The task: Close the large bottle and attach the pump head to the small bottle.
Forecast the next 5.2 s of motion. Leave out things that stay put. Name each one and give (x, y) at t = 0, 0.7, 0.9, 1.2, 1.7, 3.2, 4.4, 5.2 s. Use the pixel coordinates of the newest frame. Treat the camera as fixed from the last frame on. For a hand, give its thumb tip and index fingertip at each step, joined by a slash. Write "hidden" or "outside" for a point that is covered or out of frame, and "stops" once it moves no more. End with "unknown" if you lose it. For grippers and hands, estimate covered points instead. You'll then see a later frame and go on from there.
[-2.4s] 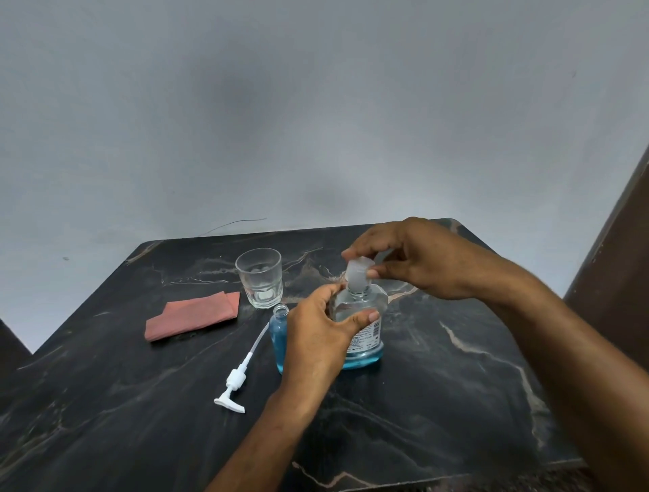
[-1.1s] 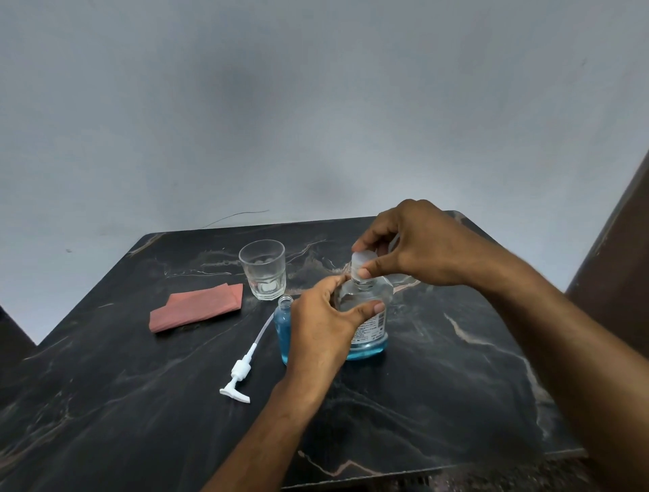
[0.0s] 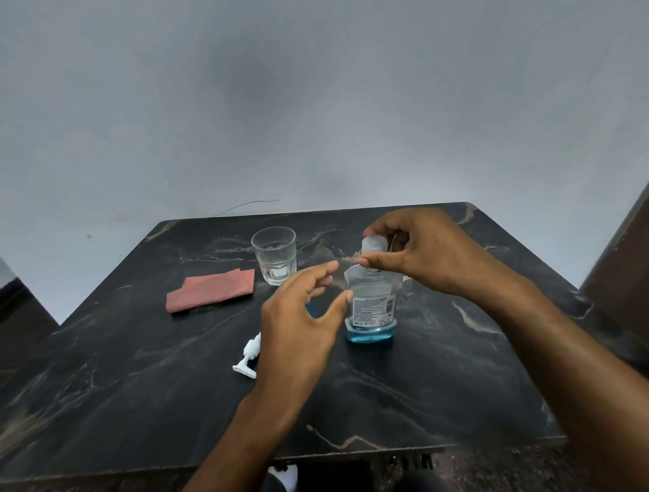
large clear mouthwash bottle: (370, 299) (352, 278) (353, 245) (351, 230) (330, 237) stops
grey bottle cap: (374, 250) (373, 224) (370, 202) (364, 194) (357, 196) stops
white pump head: (250, 350) (250, 350) (250, 350) (250, 350) (250, 350) (224, 252) (291, 257) (296, 275)
left hand: (351, 295)/(335, 257) (346, 299)/(342, 270) (335, 286)/(330, 260) (288, 285)/(285, 265) (242, 313)/(244, 302) (211, 326)/(210, 311) (315, 321)/(294, 294) (316, 323)/(296, 299)
right hand: (358, 261)/(364, 241) (364, 236)/(369, 222) (361, 213)/(369, 212) (359, 203)/(368, 202) (349, 199)/(362, 165) (228, 263)/(230, 244) (288, 265)/(294, 256) (289, 292)/(303, 278)

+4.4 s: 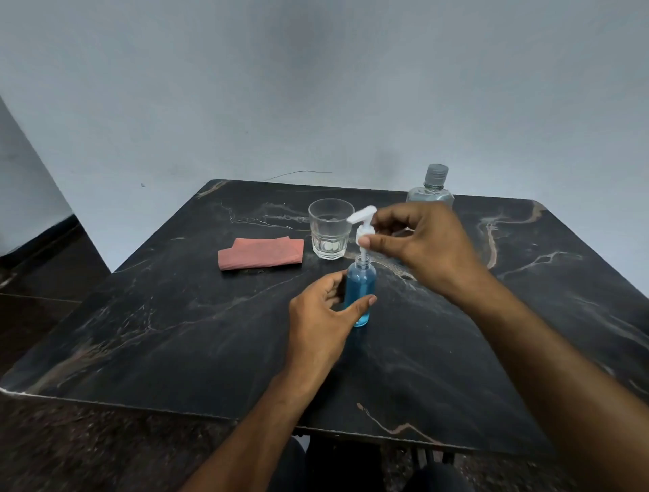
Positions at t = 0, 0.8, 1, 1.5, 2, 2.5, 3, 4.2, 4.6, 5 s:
white pump head: (365, 230) (365, 251) (366, 253) (365, 250) (366, 251) (367, 249) (367, 251) stops
right hand: (361, 239)/(367, 229) (356, 267)/(372, 255) (349, 276)/(361, 245) (360, 264)/(358, 251) (363, 269)/(360, 255) (359, 266)/(361, 245) (363, 265)/(362, 248) (363, 268)/(363, 250) (364, 266)/(359, 256) (358, 269)/(359, 253)

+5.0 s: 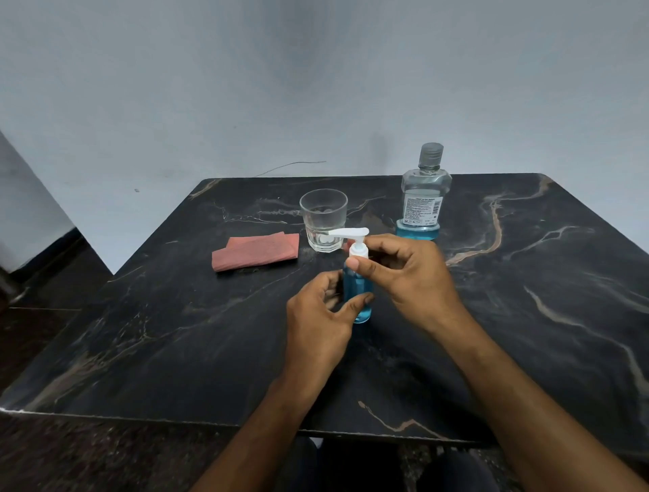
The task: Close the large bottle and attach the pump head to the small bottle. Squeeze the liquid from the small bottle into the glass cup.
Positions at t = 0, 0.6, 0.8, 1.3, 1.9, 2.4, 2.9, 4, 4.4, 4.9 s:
white pump head: (358, 246) (359, 246) (361, 246) (361, 248) (362, 245) (379, 242) (388, 238) (380, 244) (380, 249) (383, 244)
small bottle of blue liquid: (357, 289) (357, 290) (357, 291) (358, 291) (359, 287) (373, 287) (380, 283) (405, 289) (399, 281) (401, 280)
clear glass cup: (323, 220) (323, 220) (323, 220) (323, 220) (323, 220) (323, 220) (325, 216) (328, 264) stops
left hand: (369, 296)/(353, 272) (368, 296)/(352, 274) (372, 295)/(356, 267) (372, 296)/(346, 256) (362, 301)/(350, 262) (337, 241)/(287, 211) (351, 221)/(307, 206) (353, 293)/(322, 240) stops
right hand: (351, 261)/(351, 244) (349, 264)/(352, 239) (347, 270)/(354, 236) (344, 282)/(347, 257) (342, 296)/(352, 248) (358, 287)/(372, 244) (368, 279)/(390, 237) (373, 288)/(368, 210) (373, 287)/(364, 225) (374, 286)/(364, 215)

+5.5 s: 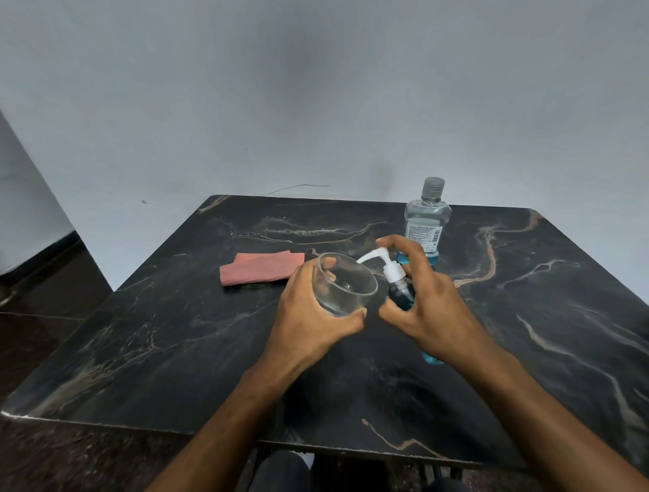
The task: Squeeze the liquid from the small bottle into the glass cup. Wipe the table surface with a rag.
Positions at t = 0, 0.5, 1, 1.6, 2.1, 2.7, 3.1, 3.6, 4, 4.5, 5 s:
white pump head: (390, 267) (396, 265) (395, 265) (395, 265) (395, 265) (401, 250) (401, 257) (401, 256) (398, 258) (382, 206) (373, 212)
small bottle of blue liquid: (405, 300) (407, 298) (406, 298) (408, 300) (408, 300) (408, 310) (400, 314) (398, 315) (390, 306) (373, 243) (370, 247)
clear glass cup: (343, 286) (341, 286) (343, 285) (342, 285) (340, 285) (330, 283) (330, 241) (328, 245) stops
left hand: (362, 312)/(336, 260) (362, 312)/(334, 260) (362, 311)/(335, 261) (362, 312)/(334, 262) (363, 312)/(335, 262) (357, 293)/(322, 257) (355, 244)/(317, 221) (352, 249)/(317, 226) (352, 251)/(316, 228) (310, 256)/(298, 235) (295, 280)/(292, 257)
right hand: (379, 306)/(375, 244) (382, 300)/(384, 250) (380, 302)/(382, 248) (383, 303)/(381, 246) (383, 303)/(379, 243) (380, 289)/(402, 219) (383, 297)/(408, 226) (381, 296)/(411, 228) (376, 298)/(421, 225) (361, 233)/(376, 203) (356, 251)/(387, 198)

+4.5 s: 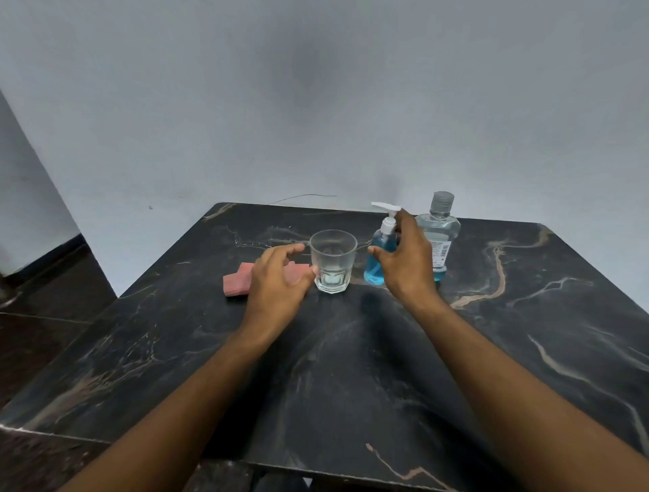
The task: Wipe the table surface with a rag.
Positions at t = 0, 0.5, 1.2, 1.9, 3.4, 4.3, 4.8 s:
folded pink rag: (253, 278) (253, 278) (257, 278) (401, 331) (330, 349) (445, 388) (328, 341)
left hand: (315, 269)/(303, 247) (299, 294)/(297, 270) (261, 375)/(255, 337) (321, 355)/(307, 323) (312, 329)/(302, 302) (317, 335)/(310, 312) (283, 331)/(279, 308)
right hand: (368, 246)/(384, 216) (362, 264)/(395, 211) (259, 288)/(257, 269) (389, 337)/(384, 310) (315, 358)/(295, 333) (466, 416)/(418, 354) (339, 332)/(325, 332)

